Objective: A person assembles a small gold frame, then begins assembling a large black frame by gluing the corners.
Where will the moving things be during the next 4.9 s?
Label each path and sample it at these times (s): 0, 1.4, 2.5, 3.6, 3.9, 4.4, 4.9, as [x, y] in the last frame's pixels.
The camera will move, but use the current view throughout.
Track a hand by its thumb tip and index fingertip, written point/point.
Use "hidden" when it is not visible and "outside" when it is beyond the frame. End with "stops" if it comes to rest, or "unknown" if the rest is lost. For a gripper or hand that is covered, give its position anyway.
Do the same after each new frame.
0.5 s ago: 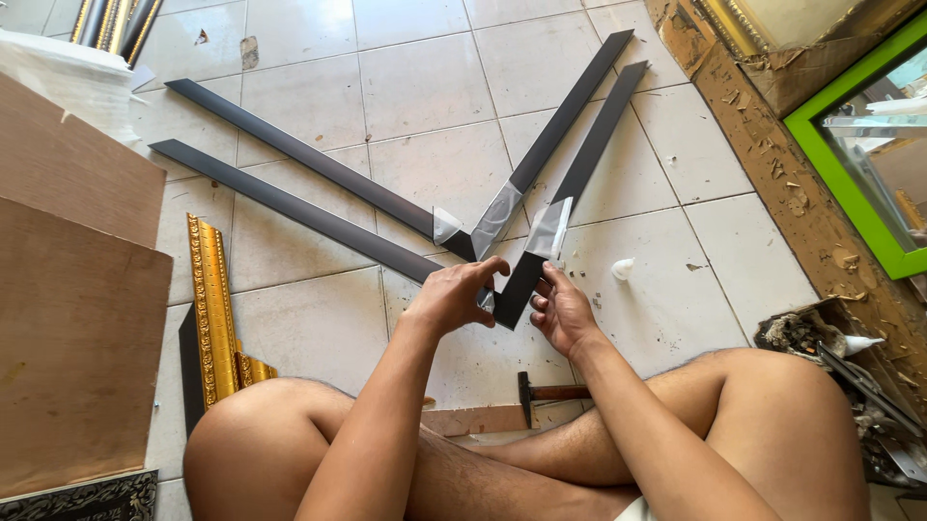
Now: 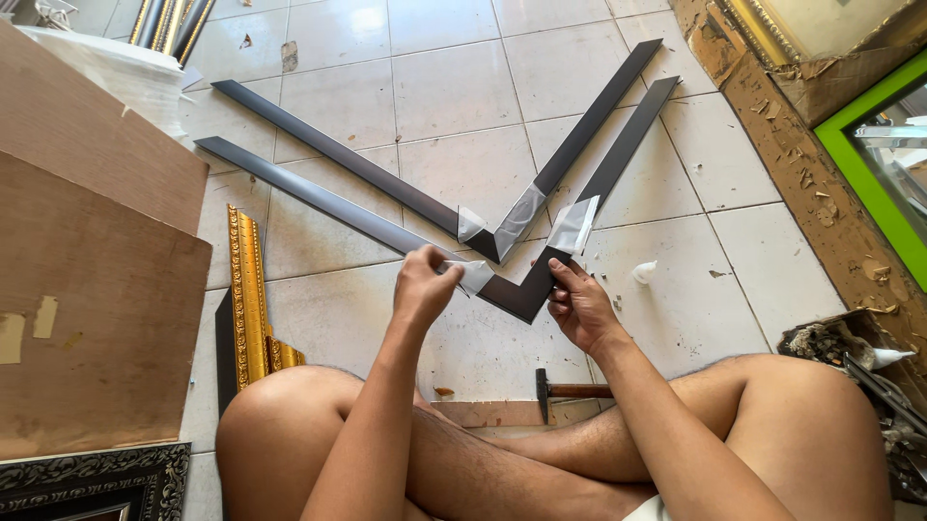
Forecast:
black L-shaped frame section: [523, 305] [530, 306] [508, 317] [497, 313] [501, 310] [493, 315] [491, 318]
small white glue bottle: [643, 272] [643, 272] [643, 272] [643, 272] [644, 275] [566, 281] [567, 295]
left hand: [461, 270]/[450, 266] [500, 207]/[475, 140] [497, 219]/[451, 99] [484, 218]/[432, 92] [490, 218]/[441, 91] [484, 221]/[437, 96] [482, 222]/[433, 95]
right hand: [548, 257]/[551, 257] [569, 331]/[583, 297] [537, 381]/[577, 345] [695, 274]/[709, 245] [635, 274]/[639, 264] [560, 304]/[564, 301] [555, 322]/[561, 314]

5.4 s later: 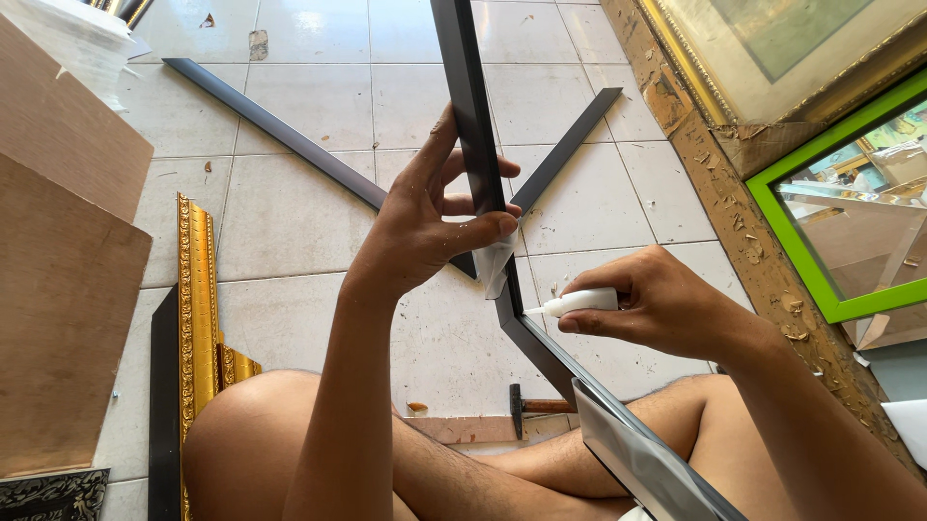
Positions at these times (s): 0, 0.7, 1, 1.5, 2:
small white glue bottle: [581, 301] [580, 302] [576, 276] [584, 310] [581, 314]
right hand: [562, 329]/[568, 323] [565, 328]/[558, 317] [575, 282]/[555, 271] [575, 312]/[577, 298] [573, 317]/[573, 306]

